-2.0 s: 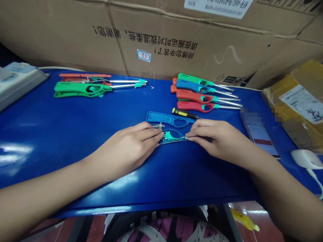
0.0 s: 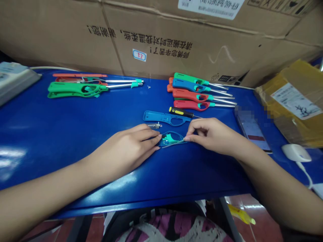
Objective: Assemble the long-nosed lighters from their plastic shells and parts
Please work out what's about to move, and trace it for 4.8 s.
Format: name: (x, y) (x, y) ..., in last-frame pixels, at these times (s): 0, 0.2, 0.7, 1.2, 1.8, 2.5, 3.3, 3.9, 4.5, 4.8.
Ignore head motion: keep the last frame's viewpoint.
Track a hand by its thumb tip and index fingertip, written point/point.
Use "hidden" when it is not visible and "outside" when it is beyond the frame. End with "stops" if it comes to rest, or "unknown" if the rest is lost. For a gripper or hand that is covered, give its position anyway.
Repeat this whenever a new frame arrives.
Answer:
blue long-nosed lighter body: (172, 140) (172, 140) (171, 138) (166, 136) (171, 134) stops
clear lighter fuel tank: (153, 126) (153, 126) (153, 126) (147, 126) (149, 127) (153, 133) (154, 135) (154, 137) (155, 138) (156, 140)
left hand: (158, 149)/(163, 141) (160, 148)/(163, 142) (158, 144)/(161, 136) (152, 130)/(155, 121) (154, 129)/(155, 127) (162, 138)/(167, 132) (161, 139)/(167, 134) (161, 141)/(167, 136) (161, 143)/(168, 138) (160, 144)/(172, 138)
right hand: (184, 138)/(189, 141) (185, 137)/(190, 141) (183, 135)/(188, 138) (183, 135)/(180, 131) (177, 143)/(178, 143) (177, 136)/(175, 137) (176, 136)/(174, 139) (176, 140)/(174, 142) (176, 141)/(174, 145) (176, 142)/(175, 147)

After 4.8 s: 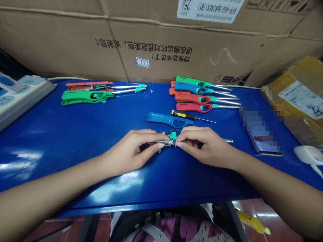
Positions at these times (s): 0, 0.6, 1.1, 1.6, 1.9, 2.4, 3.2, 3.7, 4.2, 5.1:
clear lighter fuel tank: (158, 143) (160, 143) (159, 140) (159, 143) (160, 142) (159, 143) (153, 135) (154, 135) (156, 134) hidden
left hand: (163, 146)/(174, 141) (163, 147)/(174, 143) (164, 145)/(172, 135) (164, 148)/(172, 142) (163, 146)/(170, 139) (166, 147)/(171, 140) (160, 137)/(165, 132) (159, 136)/(162, 132) (157, 134)/(162, 130) (163, 149)/(174, 136)
right hand: (178, 145)/(178, 149) (178, 146)/(178, 151) (179, 143)/(176, 145) (176, 144)/(175, 148) (178, 143)/(176, 146) (177, 144)/(177, 149) (184, 140)/(181, 133) (184, 139)/(181, 134) (184, 139)/(181, 135) (181, 135)/(184, 137)

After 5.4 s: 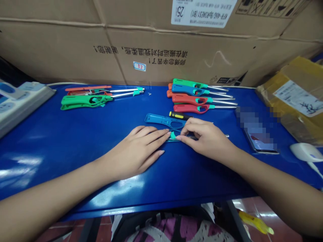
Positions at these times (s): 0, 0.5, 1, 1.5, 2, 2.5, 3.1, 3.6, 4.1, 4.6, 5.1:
blue long-nosed lighter body: (173, 136) (174, 137) (175, 137) (173, 136) (173, 136) (173, 136) (173, 137) (171, 139) (171, 139) (169, 141) (170, 142)
blue plastic shell cover: (165, 121) (165, 121) (165, 121) (165, 121) (165, 121) (165, 121) (167, 122) (170, 118) (167, 131) (164, 137) (164, 138)
clear lighter fuel tank: hidden hidden (158, 140) (159, 138) (159, 137) (152, 138) (150, 137) (151, 140) (151, 140) hidden hidden
left hand: (163, 152)/(172, 136) (162, 152)/(170, 137) (162, 152)/(171, 141) (162, 152)/(169, 140) (163, 153)/(169, 141) (153, 141)/(156, 137) (151, 138)/(156, 134) (147, 126)/(154, 118) (149, 137)/(157, 125) (147, 144)/(153, 135) (147, 145)/(154, 136)
right hand: (179, 135)/(182, 138) (187, 136)/(188, 136) (187, 137)/(190, 139) (184, 138)/(186, 137) (180, 138)/(182, 138) (188, 136)/(187, 137) (187, 133)/(182, 130) (188, 127)/(187, 129) (185, 128)/(187, 130) (182, 142)/(178, 132) (184, 142)/(191, 139)

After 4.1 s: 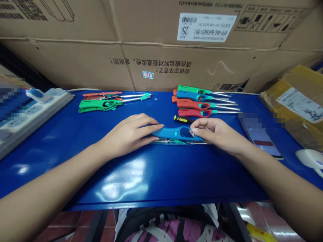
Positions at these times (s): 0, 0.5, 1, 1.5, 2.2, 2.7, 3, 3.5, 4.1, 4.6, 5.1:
blue long-nosed lighter body: (175, 142) (174, 143) (175, 144) (175, 144) (175, 140) (174, 139) (172, 135) (172, 132) (173, 137) (172, 138) (169, 133)
blue plastic shell cover: (173, 132) (169, 138) (170, 139) (170, 140) (170, 137) (170, 137) (167, 133) (168, 131) (169, 135) (167, 137) (162, 130)
left hand: (156, 138)/(163, 127) (153, 144)/(159, 136) (154, 146)/(160, 138) (154, 147)/(160, 139) (155, 143)/(160, 134) (161, 143)/(159, 140) (161, 133)/(165, 137) (160, 136)/(166, 129) (165, 142)/(171, 135) (163, 140)/(168, 134) (158, 128)/(157, 125)
right hand: (189, 131)/(191, 132) (185, 144)/(182, 135) (188, 144)/(195, 141) (188, 144)/(196, 142) (188, 142)/(194, 139) (185, 141)/(192, 139) (180, 142)/(176, 129) (180, 137)/(173, 129) (177, 142)/(171, 134) (178, 144)/(175, 136) (182, 137)/(191, 141)

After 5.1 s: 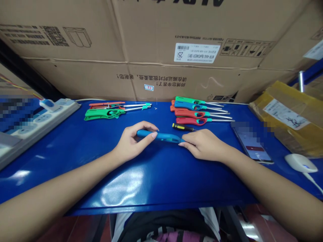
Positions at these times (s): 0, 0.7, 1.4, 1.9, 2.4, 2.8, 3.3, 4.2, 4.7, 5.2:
blue long-nosed lighter body: (168, 138) (165, 141) (154, 128) (141, 120) (142, 121) (140, 120) (140, 120) (164, 131) (166, 137) (167, 142)
blue plastic shell cover: (161, 136) (159, 139) (148, 126) (135, 119) (136, 120) (135, 118) (134, 118) (158, 131) (161, 137) (162, 141)
small green nozzle collar: hidden hidden hidden hidden (197, 139) (192, 135) (190, 135) (185, 135) (184, 138) (182, 142)
left hand: (158, 134)/(157, 131) (164, 147)/(163, 139) (150, 125)/(148, 124) (135, 112)/(135, 116) (135, 110)/(137, 115) (130, 110)/(135, 114) (132, 108)/(134, 113) (159, 133)/(158, 127) (163, 141)/(162, 135) (166, 145)/(166, 143)
right hand: (180, 143)/(189, 147) (178, 144)/(174, 141) (184, 136)/(183, 133) (184, 137)/(185, 134) (196, 142)/(198, 136) (192, 139)/(191, 137) (189, 139)/(190, 136) (182, 138)/(183, 135) (183, 141)/(181, 140) (182, 144)/(182, 144)

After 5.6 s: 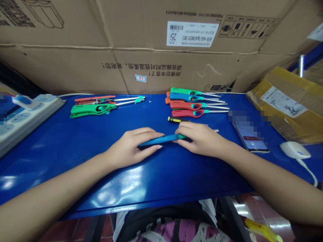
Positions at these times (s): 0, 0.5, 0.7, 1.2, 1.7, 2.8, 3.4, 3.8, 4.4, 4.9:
blue long-nosed lighter body: (164, 139) (167, 138) (170, 138) (174, 142) (177, 144) (174, 145) (181, 144) stops
blue plastic shell cover: (159, 141) (162, 138) (166, 138) (169, 142) (171, 144) (169, 145) (176, 146) stops
black and yellow screwdriver: (181, 121) (181, 121) (181, 121) (180, 122) (178, 127) (150, 116) (178, 111) (179, 120) (178, 120) (173, 120)
tiny silver screw: hidden hidden hidden hidden hidden (143, 101) (154, 128) (160, 136) (157, 134) (150, 127)
left hand: (159, 147)/(166, 137) (159, 143)/(162, 133) (157, 142)/(159, 133) (159, 147)/(161, 137) (162, 154)/(164, 141) (160, 154)/(165, 142) (164, 158)/(168, 144) (161, 141)/(161, 133) (158, 135)/(158, 132) (151, 124)/(147, 122)
right hand: (176, 139)/(177, 139) (182, 138)/(180, 136) (186, 138)/(187, 137) (179, 126)/(178, 120) (176, 130)/(173, 124) (159, 121)/(150, 115) (191, 95)/(191, 102) (188, 103)/(188, 110) (188, 105)/(188, 110) (185, 110)/(186, 114)

